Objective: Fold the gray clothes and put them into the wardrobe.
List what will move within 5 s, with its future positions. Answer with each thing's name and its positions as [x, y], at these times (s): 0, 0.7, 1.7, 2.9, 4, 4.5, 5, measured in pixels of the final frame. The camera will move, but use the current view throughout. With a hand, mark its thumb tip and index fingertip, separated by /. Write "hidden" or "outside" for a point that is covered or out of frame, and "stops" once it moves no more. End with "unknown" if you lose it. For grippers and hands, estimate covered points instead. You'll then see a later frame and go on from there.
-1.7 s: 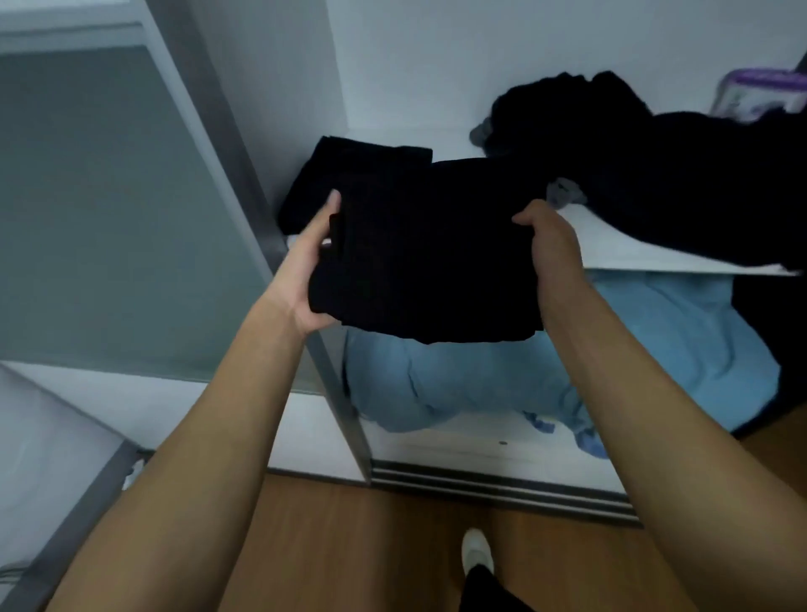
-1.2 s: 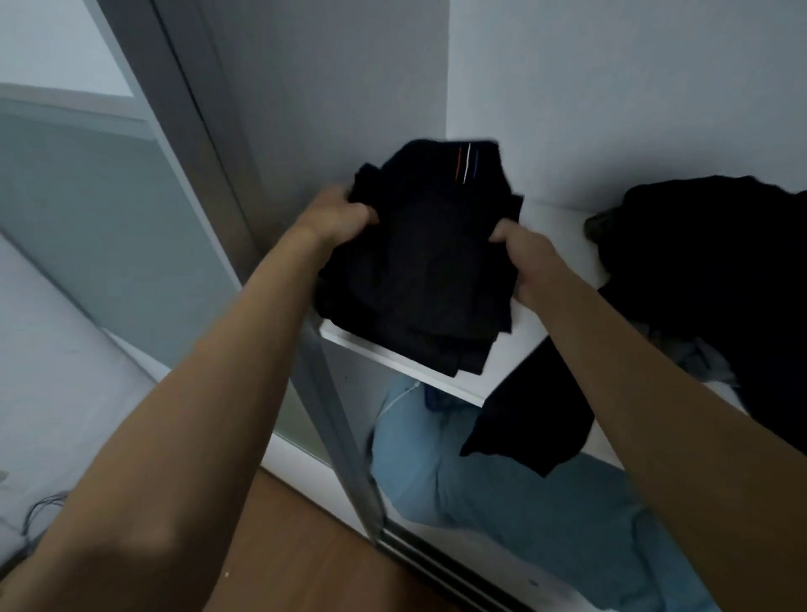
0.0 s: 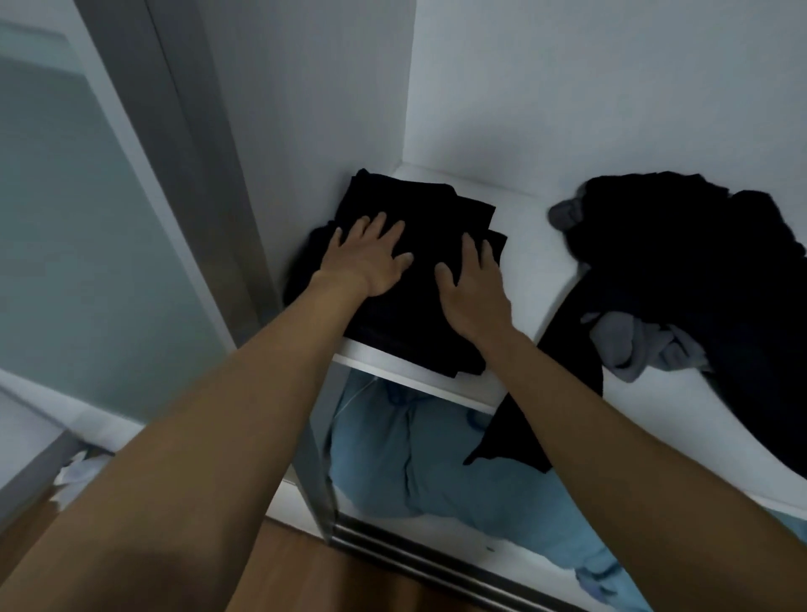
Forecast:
plain black long-sleeve shirt: [706, 265] [706, 265] [760, 314] [805, 382] outside outside outside
left hand: [408, 253]/[397, 217] [660, 292]/[635, 262] [742, 302]/[711, 258] outside outside outside unknown
right hand: [439, 263]/[465, 235] [776, 342]/outside outside outside outside outside unknown

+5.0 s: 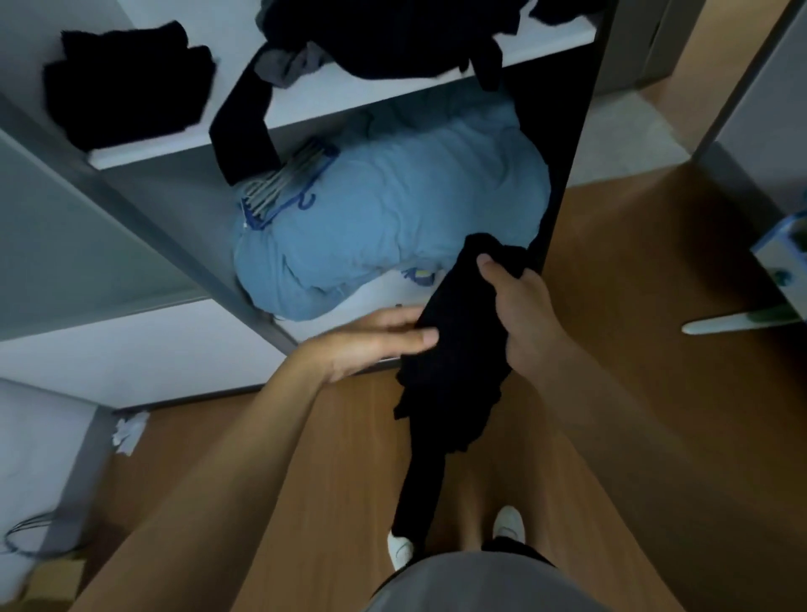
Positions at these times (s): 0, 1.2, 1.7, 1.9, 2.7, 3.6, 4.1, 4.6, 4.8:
plain black long-sleeve shirt: [456, 353] [366, 326] [332, 355] [317, 371] [363, 348] [350, 365] [343, 358] [326, 359] [333, 354]
left hand: [439, 340]/[449, 315] [274, 259]/[292, 264] [289, 226]/[299, 238] [299, 217]/[316, 236] [332, 320]/[335, 292] [285, 289]/[283, 299] [254, 306]/[241, 315] [243, 248]/[216, 275] [251, 273]/[213, 288]
right hand: [474, 255]/[473, 260] [415, 256]/[421, 264] [371, 276]/[366, 275] [303, 321]/[332, 319] [324, 252]/[328, 266] [449, 295]/[424, 295] [439, 309]/[442, 317] [418, 278]/[429, 286] [467, 246]/[475, 264]

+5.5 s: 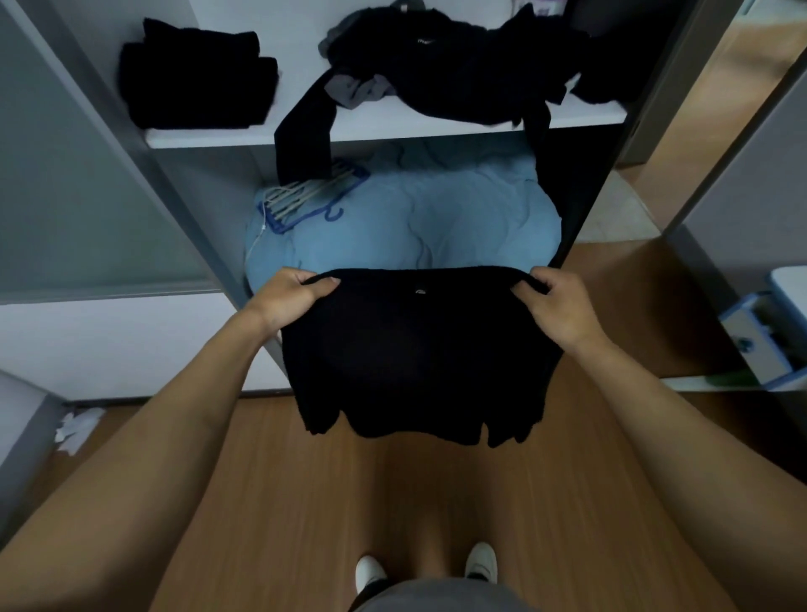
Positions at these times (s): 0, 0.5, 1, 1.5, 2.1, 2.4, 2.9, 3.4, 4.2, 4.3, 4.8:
plain black long-sleeve shirt: [419, 353] [437, 373] [445, 388] [433, 364] [412, 383] [419, 371] [405, 365] [408, 377] [436, 364] [431, 365] [416, 366]
left hand: [340, 280]/[340, 297] [413, 292]/[424, 308] [441, 297]/[451, 310] [431, 280]/[413, 313] [348, 327]/[357, 313] [354, 337]/[364, 349] [356, 293]/[373, 299] [361, 331]/[358, 347] [414, 393]/[406, 402] [408, 405]/[403, 413] [353, 415]/[358, 424]
right hand: [512, 283]/[531, 305] [465, 301]/[469, 310] [443, 339]/[418, 305] [423, 279]/[421, 272] [378, 263]/[386, 254] [384, 273]/[370, 274] [394, 299]/[389, 299] [397, 269]/[423, 283] [412, 264]/[426, 285] [407, 268]/[420, 288] [419, 262]/[431, 280]

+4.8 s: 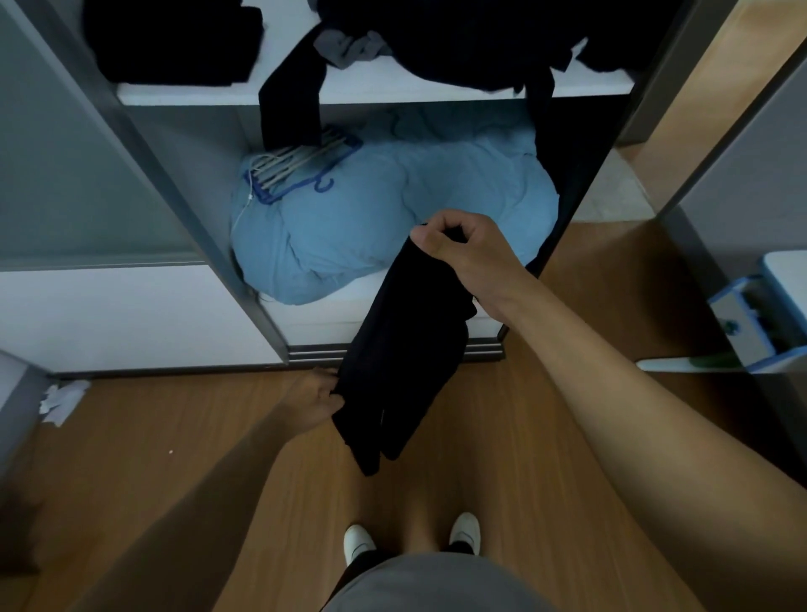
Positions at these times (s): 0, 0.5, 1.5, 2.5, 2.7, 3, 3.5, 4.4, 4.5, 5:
plain black long-sleeve shirt: [406, 343] [378, 367] [357, 348] [388, 400] [393, 388] [414, 377] [404, 393] [408, 386] [406, 395] [417, 384]
left hand: [341, 392]/[346, 400] [259, 325]/[266, 335] [248, 324]/[242, 318] [334, 322]/[339, 320] [346, 354]/[356, 345] [367, 362]/[390, 369] [381, 328]/[392, 337] [376, 297]/[402, 309] [375, 298]/[400, 314] [373, 343]/[387, 350]
right hand: [412, 234]/[424, 254] [436, 295]/[452, 303] [413, 271]/[409, 287] [387, 358]/[348, 359] [385, 344]/[345, 331] [399, 321]/[377, 308] [426, 323]/[419, 359] [429, 344]/[422, 343] [407, 369]/[409, 346] [433, 331]/[428, 330]

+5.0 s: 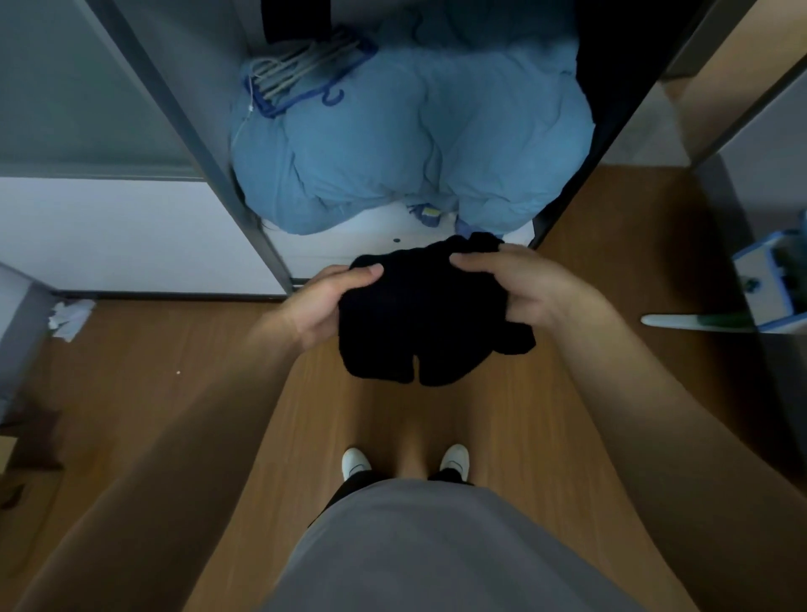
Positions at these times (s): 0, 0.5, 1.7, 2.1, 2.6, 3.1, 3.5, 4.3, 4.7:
plain black long-sleeve shirt: [426, 313] [400, 318] [406, 319] [406, 313] [401, 302] [406, 295] [394, 286] [391, 299] [362, 325]
left hand: [382, 267]/[396, 277] [380, 225]/[397, 243] [362, 259]/[367, 249] [371, 260]/[363, 264] [362, 264]/[353, 228] [346, 269]/[353, 252] [348, 246]/[341, 231] [343, 207]/[364, 214] [302, 281]/[308, 270]
right hand: [448, 256]/[442, 257] [437, 284]/[430, 272] [470, 272]/[465, 260] [477, 275]/[455, 264] [468, 291]/[458, 266] [470, 271]/[457, 264] [487, 258]/[480, 253] [436, 293]/[431, 275] [416, 285]/[406, 274]

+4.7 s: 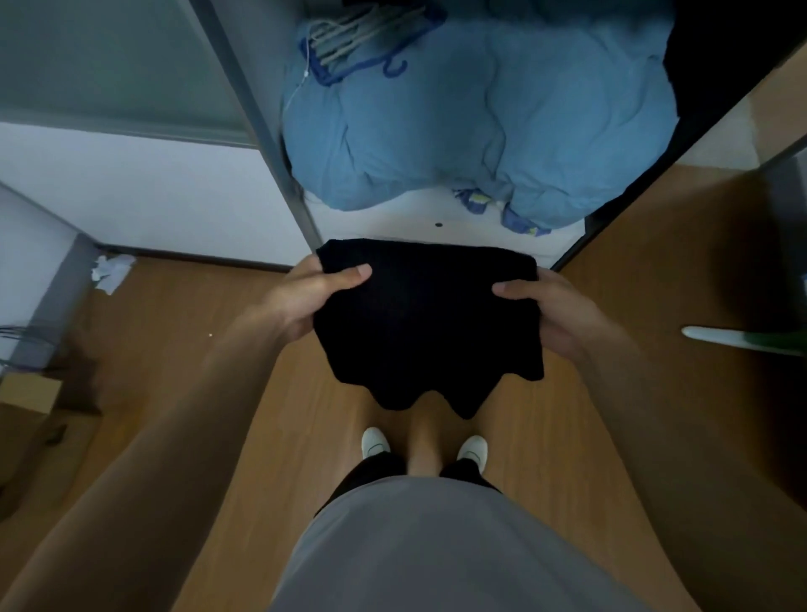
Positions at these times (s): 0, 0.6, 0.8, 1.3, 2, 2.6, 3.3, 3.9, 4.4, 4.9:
plain black long-sleeve shirt: [429, 322] [374, 248] [376, 203] [354, 1] outside outside outside outside outside outside
left hand: [371, 270]/[376, 258] [303, 230]/[308, 160] [285, 178]/[301, 141] outside outside outside outside outside outside outside
right hand: [492, 286]/[478, 272] [398, 232]/[421, 174] [434, 191]/[426, 154] outside outside outside outside outside outside outside

